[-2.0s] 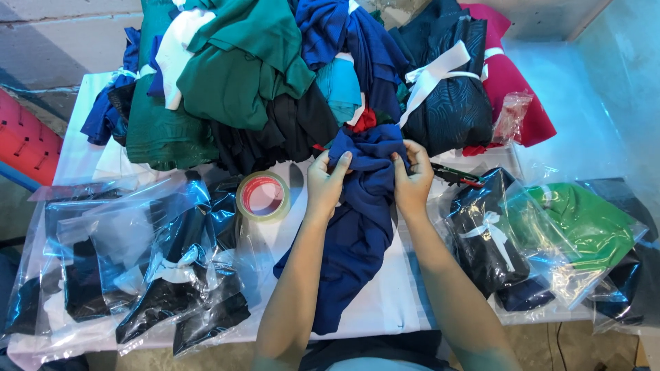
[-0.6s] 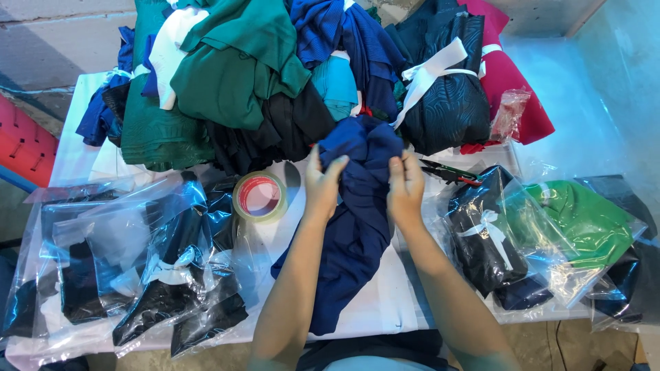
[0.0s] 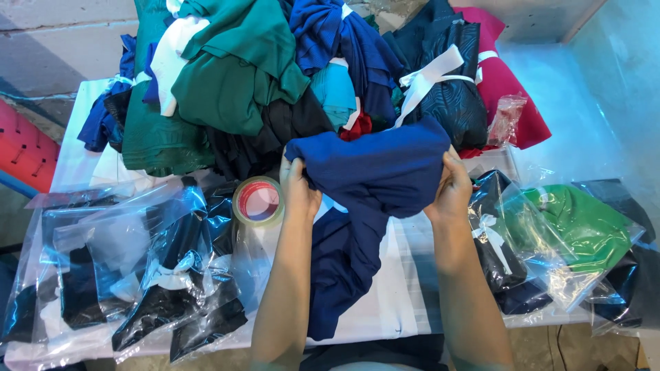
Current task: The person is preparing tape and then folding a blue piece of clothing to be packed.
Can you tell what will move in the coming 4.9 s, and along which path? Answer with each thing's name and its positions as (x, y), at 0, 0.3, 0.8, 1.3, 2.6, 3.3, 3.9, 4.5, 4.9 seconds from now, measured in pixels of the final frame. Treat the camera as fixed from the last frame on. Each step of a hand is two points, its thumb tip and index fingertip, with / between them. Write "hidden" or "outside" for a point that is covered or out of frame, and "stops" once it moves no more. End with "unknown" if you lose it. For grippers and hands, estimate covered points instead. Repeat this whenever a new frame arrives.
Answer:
navy blue garment: (356, 211) (351, 223) (351, 230) (356, 225) (353, 229) (380, 232) (347, 217) (353, 212) (355, 190)
left hand: (307, 164)/(296, 144) (330, 150)/(327, 136) (362, 162)/(361, 148) (361, 165)/(343, 211) (370, 171)/(380, 180) (389, 242)/(397, 215) (360, 186)/(364, 172) (337, 165)/(327, 131) (329, 146)/(314, 96)
right hand: (444, 151)/(438, 133) (401, 161)/(396, 156) (433, 157)/(426, 145) (441, 150)/(444, 142) (383, 170)/(397, 147) (401, 157)/(408, 143) (394, 161)/(392, 157) (384, 158)/(388, 154) (395, 140)/(380, 127)

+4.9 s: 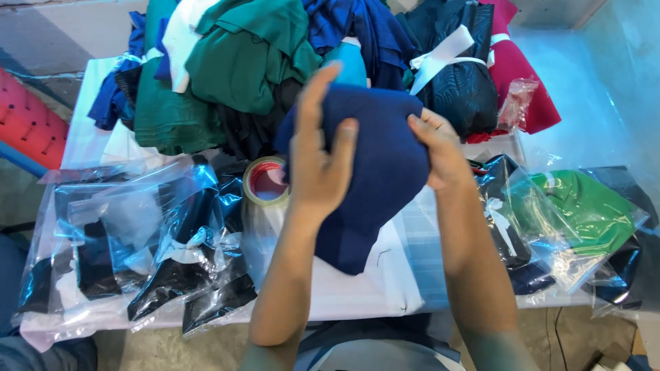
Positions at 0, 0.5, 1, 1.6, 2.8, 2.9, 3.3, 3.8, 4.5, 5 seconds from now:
navy blue garment: (366, 170) (355, 195) (360, 187) stops
left hand: (349, 119)/(334, 70) (365, 154)/(358, 123) (342, 143)/(330, 116) (318, 137)/(312, 121) (332, 137)/(332, 135) (336, 138)/(339, 133) (338, 144)/(331, 130) (370, 159)/(358, 135) (352, 147)/(341, 131) (327, 140)/(319, 130)
right hand: (408, 120)/(392, 108) (381, 139)/(380, 141) (420, 133)/(419, 131) (398, 140)/(397, 131) (410, 139)/(406, 141) (409, 132)/(406, 133) (405, 142)/(396, 139) (371, 148)/(375, 153) (401, 133)/(390, 150) (403, 133)/(396, 132)

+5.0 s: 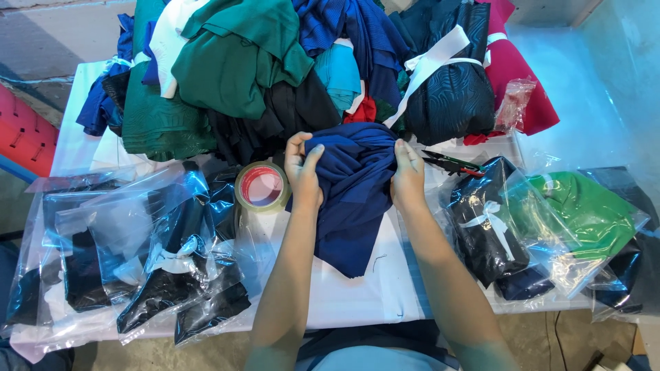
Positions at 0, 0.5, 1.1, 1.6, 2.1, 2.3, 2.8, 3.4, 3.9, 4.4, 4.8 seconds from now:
left hand: (320, 146)/(311, 135) (319, 145)/(309, 135) (355, 159)/(350, 142) (366, 164)/(363, 148) (325, 150)/(322, 138) (347, 155)/(347, 147) (311, 148)/(306, 142) (328, 153)/(324, 141) (359, 160)/(352, 149) (363, 163)/(359, 149) (313, 152)/(301, 144)
right hand: (397, 138)/(391, 136) (394, 142)/(389, 144) (395, 160)/(387, 158) (374, 152)/(371, 160) (391, 146)/(384, 156) (363, 154)/(374, 159) (397, 144)/(389, 140) (386, 161)/(369, 159) (369, 153)/(370, 168) (364, 156)/(371, 165) (388, 144)/(382, 158)

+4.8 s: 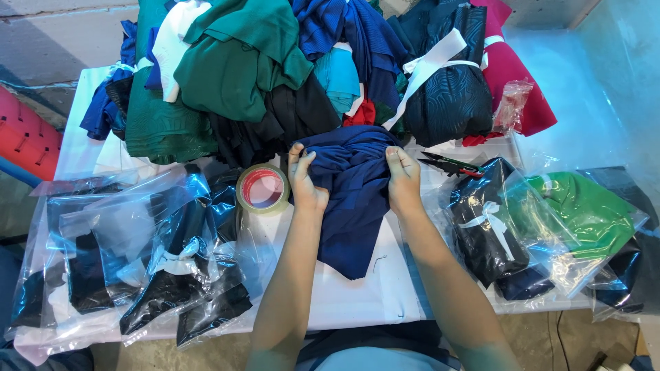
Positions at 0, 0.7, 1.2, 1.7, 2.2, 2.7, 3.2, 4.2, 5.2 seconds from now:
navy blue garment: (353, 196) (353, 197) (353, 196) (352, 198) (353, 196) (353, 195) (351, 197) (357, 194) (413, 179)
left hand: (313, 154)/(301, 146) (366, 161)/(356, 162) (338, 153)/(350, 151) (373, 173)/(375, 147) (314, 151)/(313, 136) (328, 154)/(319, 143) (384, 183)/(357, 141) (342, 158)/(336, 143) (318, 190)/(380, 217)
right hand: (388, 146)/(381, 159) (377, 157)/(371, 166) (384, 144)/(383, 159) (364, 159)/(370, 160) (391, 149)/(387, 147) (379, 150)/(376, 165) (389, 156)/(387, 135) (391, 157)/(395, 148) (431, 161)/(429, 144)

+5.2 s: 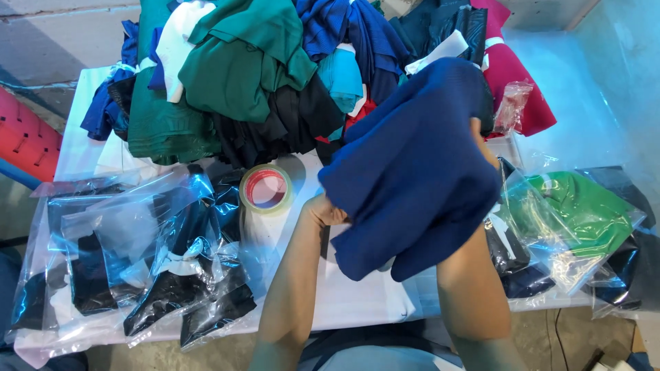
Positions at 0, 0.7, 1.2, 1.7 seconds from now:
navy blue garment: (415, 173) (380, 205) (367, 201) (364, 216)
left hand: (322, 183)/(383, 211) (344, 150)/(346, 141) (312, 95)/(260, 65) (361, 145)/(360, 126)
right hand: (431, 156)/(429, 140) (444, 186)/(444, 162) (411, 163)/(414, 137) (396, 168)/(399, 143)

